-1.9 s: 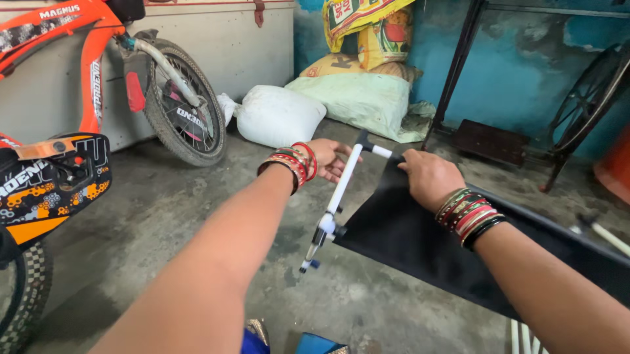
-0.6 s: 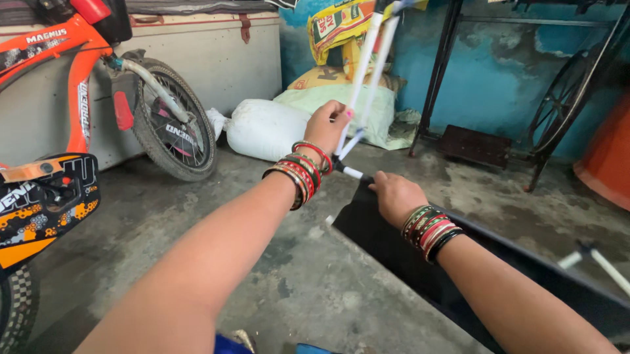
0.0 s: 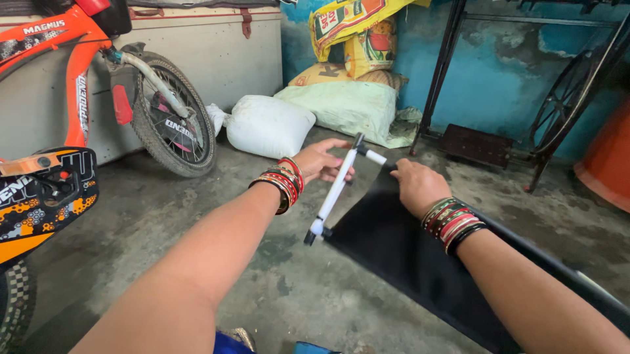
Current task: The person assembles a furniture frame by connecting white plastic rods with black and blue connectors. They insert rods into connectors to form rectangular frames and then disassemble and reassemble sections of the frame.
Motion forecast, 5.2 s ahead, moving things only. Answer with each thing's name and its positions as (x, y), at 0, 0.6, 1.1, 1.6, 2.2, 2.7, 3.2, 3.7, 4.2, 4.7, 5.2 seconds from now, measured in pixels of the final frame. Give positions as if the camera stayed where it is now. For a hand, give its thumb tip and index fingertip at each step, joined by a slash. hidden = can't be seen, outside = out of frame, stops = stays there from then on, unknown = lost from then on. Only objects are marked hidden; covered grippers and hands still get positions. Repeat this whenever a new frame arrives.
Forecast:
black fabric shelf panel: (433, 261) (425, 254) (429, 250) (410, 256) (402, 267) (423, 273) (419, 271) (439, 277) (426, 239) (448, 257) (444, 260)
rectangular white rod frame: (335, 192) (323, 182) (306, 176) (284, 223) (297, 261) stops
U-shaped white rod frame: (584, 267) (578, 293) (578, 293) (578, 293) (578, 293) (578, 293) (578, 293) (587, 223) (497, 266) (412, 307) (412, 307)
long white rod: (482, 221) (459, 214) (457, 216) (441, 228) (437, 240) (443, 252) (437, 253) (437, 233) (413, 194) (416, 225) (391, 225)
long white rod: (408, 295) (406, 291) (405, 280) hidden hidden (388, 294) (390, 299) (435, 326) hidden hidden hidden
left hand: (339, 161)/(350, 145) (344, 146)/(359, 135) (306, 142)/(313, 127) (313, 217)/(319, 207) (323, 237)/(320, 217) (377, 200)/(370, 204) (359, 193)/(355, 197) (327, 229)/(316, 227) (480, 199)/(476, 168) (476, 206)/(472, 192) (492, 202)/(497, 194)
right hand: (393, 172)/(403, 172) (403, 167)/(413, 169) (410, 170)/(421, 168) (385, 177)/(397, 172) (364, 206)/(368, 191) (454, 209)/(463, 209) (596, 347)/outside (605, 230)/(622, 248) (509, 166)/(519, 173) (504, 174)/(517, 183) (496, 186)/(506, 187)

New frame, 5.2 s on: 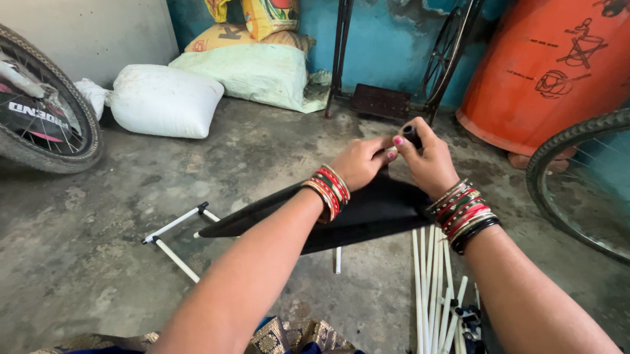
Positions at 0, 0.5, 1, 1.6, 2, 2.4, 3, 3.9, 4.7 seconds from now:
black fabric shelf panel: (359, 211) (358, 209) (353, 230) (341, 243) (338, 240) (323, 212) (326, 224) (308, 248) (312, 238)
long white rod: (310, 187) (309, 189) (324, 176) (309, 192) (306, 193) (280, 180) (276, 215) (431, 185) (473, 185)
long white rod: hidden (343, 236) (358, 271) (346, 285) (338, 278) (329, 253) (307, 252) (283, 274) (283, 250)
left hand: (395, 153)/(398, 145) (389, 157)/(387, 150) (355, 158)/(353, 148) (345, 167)/(342, 155) (341, 164)/(336, 154) (312, 138)/(305, 131) (337, 172)/(332, 161) (337, 212)/(335, 201) (346, 203)/(345, 194)
right hand: (397, 138)/(405, 138) (402, 145)/(409, 141) (420, 168)/(430, 160) (394, 234)/(386, 223) (384, 227)/(376, 213) (409, 225)/(392, 202) (386, 178)/(375, 173) (561, 151)/(541, 151) (448, 181)/(439, 181)

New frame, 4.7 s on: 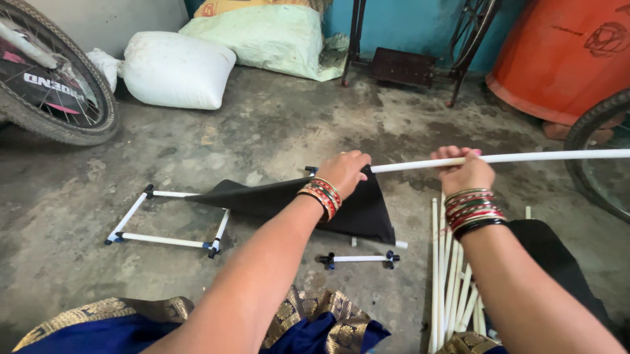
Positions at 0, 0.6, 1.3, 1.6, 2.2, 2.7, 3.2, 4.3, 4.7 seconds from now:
black fabric shelf panel: (330, 211) (329, 180) (330, 180) (330, 180) (327, 206) (327, 190) (336, 188) (337, 187) (308, 189)
long white rod: (502, 158) (498, 201) (421, 206) (421, 230) (436, 172) (525, 166) (471, 165) (467, 165) (518, 166)
long white rod: (300, 222) (311, 206) (320, 211) (321, 211) (322, 215) (353, 199) (358, 187) (471, 161) (509, 163)
left hand: (365, 176)/(365, 167) (330, 127)/(333, 121) (341, 114)/(340, 108) (327, 113)/(323, 107) (360, 209)/(360, 183) (323, 185)/(333, 170) (331, 179)/(340, 168) (335, 181)/(348, 174) (305, 182)/(316, 173)
right hand: (474, 154)/(465, 154) (468, 209)/(460, 208) (405, 197)/(409, 205) (396, 207)/(394, 205) (417, 172)/(427, 167) (503, 157)/(507, 153) (461, 152)/(457, 155) (459, 153)/(449, 151) (541, 154)/(523, 151)

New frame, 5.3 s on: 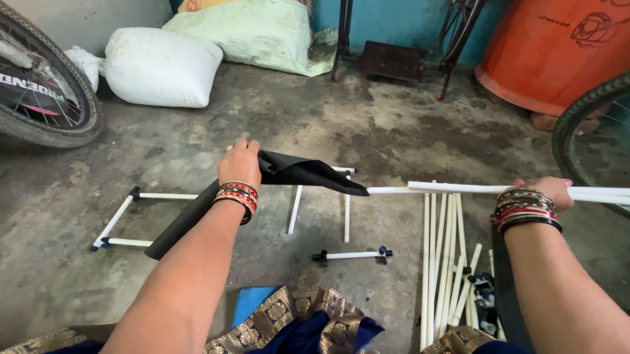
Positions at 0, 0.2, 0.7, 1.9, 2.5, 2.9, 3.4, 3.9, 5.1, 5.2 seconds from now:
black fabric shelf panel: (264, 169) (253, 159) (278, 145) (308, 151) (325, 150) (370, 169) (506, 223) (495, 228) stops
short white rod: (352, 256) (352, 256) (352, 256) (352, 256) (352, 256) (352, 256) (352, 256) (352, 256) (341, 179) (342, 177)
long white rod: (527, 191) (531, 193) (486, 168) (416, 242) (376, 245) stops
long white rod: (502, 191) (497, 194) (469, 207) (412, 250) (382, 253) stops
black and blue connector: (384, 255) (384, 255) (384, 255) (384, 255) (384, 255) (384, 255) (384, 255) (384, 255) (381, 163) (383, 162)
left hand: (250, 157)/(255, 151) (236, 147)/(239, 143) (257, 154)/(259, 141) (296, 166)/(300, 152) (331, 160)/(333, 159) (315, 163)/(320, 154) (294, 176)/(299, 172) (288, 201)/(293, 197) (311, 181)/(307, 188) (313, 179)/(310, 188)
right hand: (574, 180)/(554, 185) (596, 184)/(587, 193) (467, 187)/(475, 186) (398, 228)/(415, 206) (345, 174)/(340, 140) (441, 170)/(453, 167) (593, 257)/(623, 265) (365, 237)/(369, 221) (356, 169)/(358, 163) (358, 171)/(355, 158)

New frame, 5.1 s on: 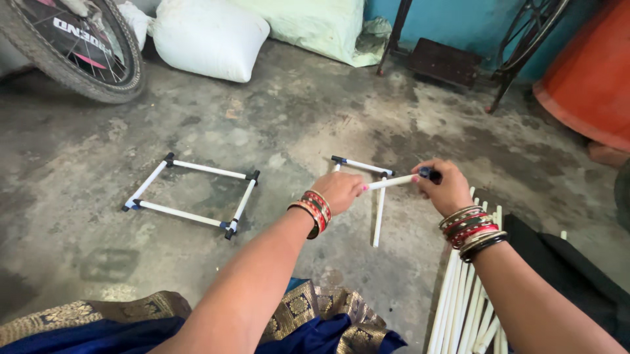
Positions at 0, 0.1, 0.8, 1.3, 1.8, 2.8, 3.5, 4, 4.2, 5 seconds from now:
short white rod: (382, 184) (385, 183) (382, 183) (384, 188) (369, 185) (372, 168) (381, 198) (376, 184) (378, 189) (392, 209)
black and blue connector: (429, 175) (433, 175) (428, 182) (425, 181) (440, 196) (410, 220) (420, 226) (427, 223) (430, 222) hidden
black and blue connector: hidden hidden hidden hidden hidden (399, 203) (418, 204) (413, 184) (413, 196) (427, 215)
left hand: (365, 185)/(357, 191) (367, 184)/(362, 192) (362, 183)/(358, 193) (365, 187)/(359, 195) (348, 185)/(343, 190) (361, 172)/(371, 141) (369, 189)/(360, 198) (361, 183)/(356, 191) (364, 184)/(360, 181) (381, 206)/(375, 203)
right hand: (414, 180)/(416, 173) (418, 183)/(417, 169) (428, 182)/(425, 173) (433, 180)/(429, 171) (447, 182)/(448, 172) (402, 188)/(393, 202) (407, 209)/(408, 200) (414, 190)/(418, 182) (440, 180)/(420, 198) (502, 265)/(503, 279)

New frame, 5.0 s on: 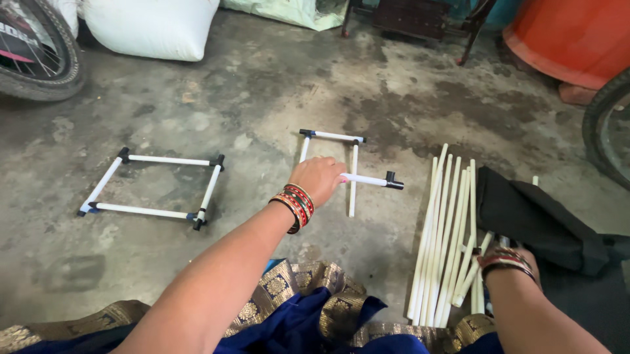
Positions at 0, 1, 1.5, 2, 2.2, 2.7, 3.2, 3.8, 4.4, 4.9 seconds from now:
short white rod: (358, 179) (353, 173) (359, 175) (359, 175) (360, 178) (354, 179) (353, 180) (353, 178) (344, 184) (352, 191)
black and blue connector: (393, 181) (392, 166) (392, 175) (389, 173) (392, 180) (386, 169) (389, 184) (387, 174) (413, 200) (414, 229)
left hand: (344, 177)/(338, 176) (335, 174)/(332, 183) (351, 178)/(347, 176) (351, 179)/(349, 175) (349, 181)/(346, 177) (346, 175)/(347, 191) (349, 180)/(346, 181) (347, 177)/(345, 181) (337, 183)/(330, 193) (343, 194)/(335, 196)
right hand: (472, 219)/(473, 233) (393, 173)/(391, 161) (391, 169)/(388, 167) (398, 161)/(396, 162) (395, 165)/(387, 180) (393, 170)/(388, 162) (385, 170)/(378, 178) (400, 161)/(391, 167) (412, 190)/(410, 187) (409, 249)/(409, 227)

